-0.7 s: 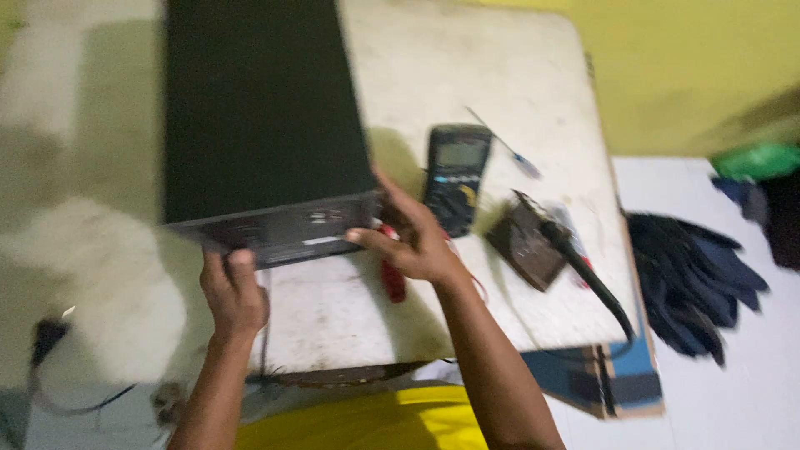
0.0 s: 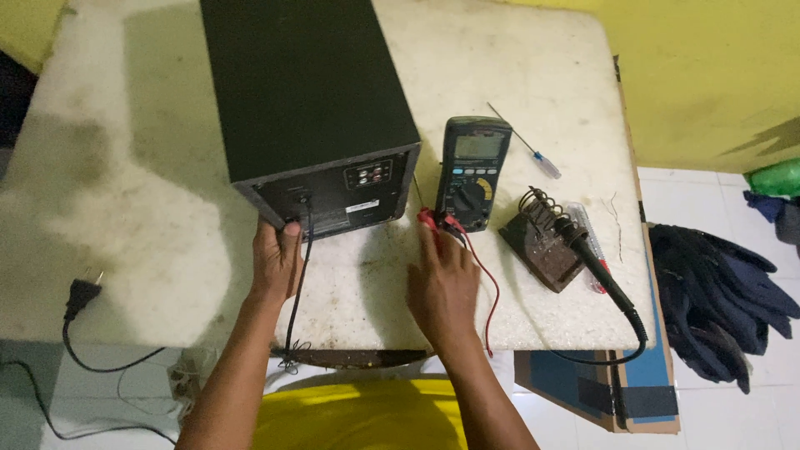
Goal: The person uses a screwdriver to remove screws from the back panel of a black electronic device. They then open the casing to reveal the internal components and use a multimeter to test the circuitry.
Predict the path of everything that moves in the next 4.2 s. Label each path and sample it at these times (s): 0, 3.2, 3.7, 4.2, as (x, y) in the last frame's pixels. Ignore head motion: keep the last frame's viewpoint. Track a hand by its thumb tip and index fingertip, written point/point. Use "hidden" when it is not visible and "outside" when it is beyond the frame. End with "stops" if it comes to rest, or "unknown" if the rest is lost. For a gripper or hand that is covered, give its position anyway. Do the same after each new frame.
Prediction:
black speaker box: (312, 110) (330, 111) stops
long red-handled screwdriver: (426, 220) hidden (443, 358) (442, 352)
left hand: (292, 213)/(288, 192) (409, 247)/(406, 245) (410, 242)/(414, 242) (402, 237)/(406, 230)

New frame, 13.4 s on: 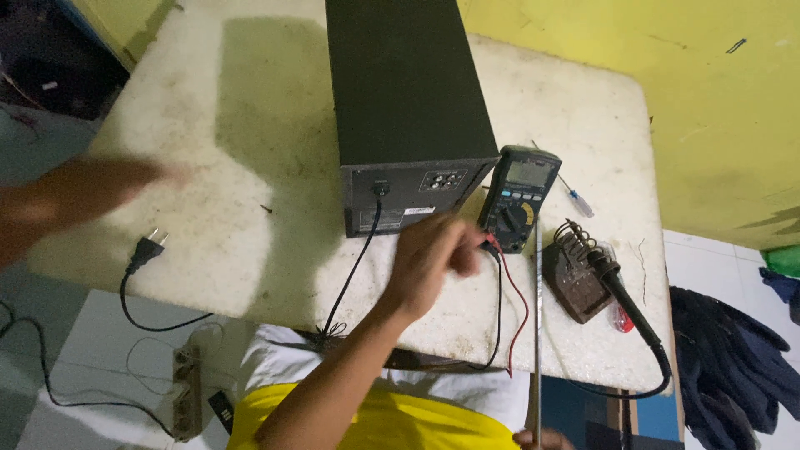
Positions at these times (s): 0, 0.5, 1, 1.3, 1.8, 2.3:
black speaker box: (408, 110) (401, 105) (401, 100) (406, 107) (417, 141) (425, 160)
long red-handled screwdriver: hidden (479, 254) (469, 240) (477, 229) (491, 252) (444, 448)
left hand: (466, 224)/(478, 243) (319, 208)/(334, 209) (317, 182)/(334, 185) (323, 185)/(337, 178) (322, 228)/(340, 230) (294, 313)/(314, 324)

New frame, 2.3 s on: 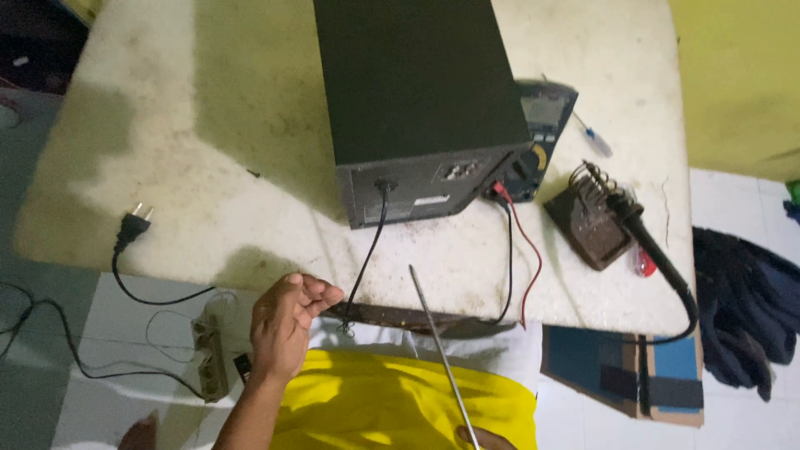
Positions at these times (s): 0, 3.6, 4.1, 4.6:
long red-handled screwdriver: (460, 400) hidden hidden (401, 376)
left hand: (295, 281)/(317, 290) (368, 85)/(376, 106) (361, 76)/(383, 92) (290, 173)/(307, 177)

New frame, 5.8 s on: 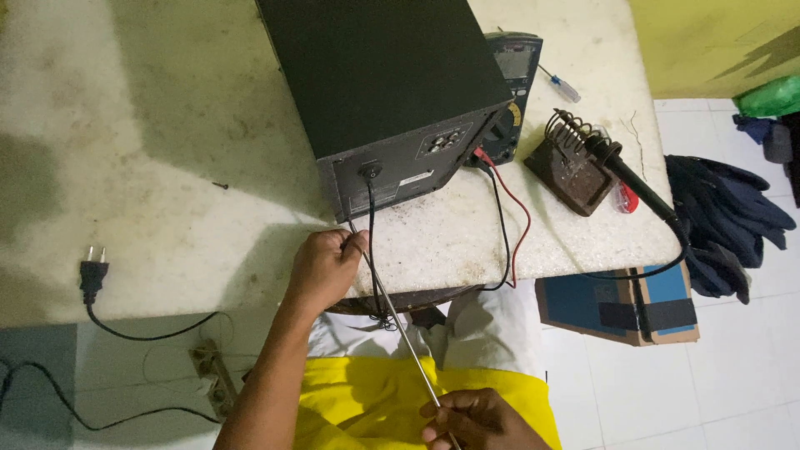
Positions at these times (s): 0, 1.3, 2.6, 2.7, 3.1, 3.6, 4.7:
long red-handled screwdriver: (414, 355) (413, 354) (412, 353) (413, 355) (411, 355) (417, 354) (453, 359)
left hand: (363, 235)/(348, 265) (359, 228)/(351, 253) (361, 231)/(360, 246) (362, 231)/(360, 249) (360, 227)/(358, 248) (359, 217)/(362, 237) (350, 218)/(363, 223)
right hand: (435, 417)/(426, 422) (431, 413)/(424, 434) (420, 415)/(429, 425) (420, 410)/(426, 425) (422, 412)/(429, 406) (425, 404)/(436, 396) (463, 410)/(472, 407)

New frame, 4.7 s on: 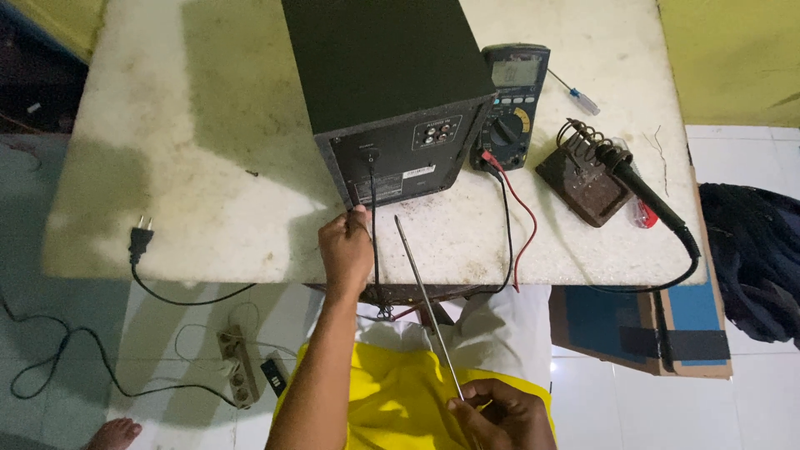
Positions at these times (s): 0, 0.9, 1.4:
long red-handled screwdriver: (446, 355) (429, 328) (418, 311)
left hand: (359, 209)/(372, 215) (358, 211)/(374, 225) (350, 244)/(362, 231)

